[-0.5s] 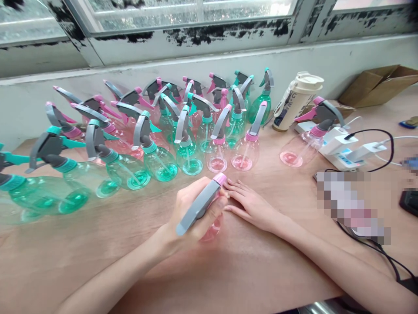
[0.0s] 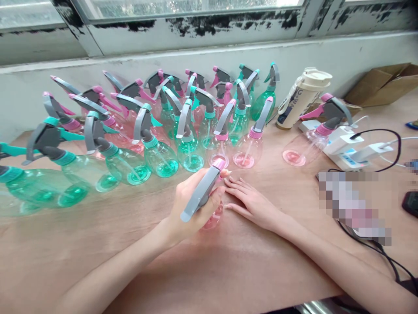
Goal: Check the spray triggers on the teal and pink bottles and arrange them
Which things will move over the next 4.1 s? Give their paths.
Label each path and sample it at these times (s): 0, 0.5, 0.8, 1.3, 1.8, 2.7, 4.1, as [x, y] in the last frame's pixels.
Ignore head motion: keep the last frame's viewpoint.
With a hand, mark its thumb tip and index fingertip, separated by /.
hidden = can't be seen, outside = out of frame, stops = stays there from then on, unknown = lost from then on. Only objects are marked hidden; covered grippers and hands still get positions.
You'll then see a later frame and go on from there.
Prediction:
left hand: [224, 189]/[230, 177] [223, 190]/[229, 176] [222, 188]/[226, 181] [227, 192]/[225, 194] [222, 194]/[226, 185] [223, 190]/[226, 186] [222, 191]/[228, 182]

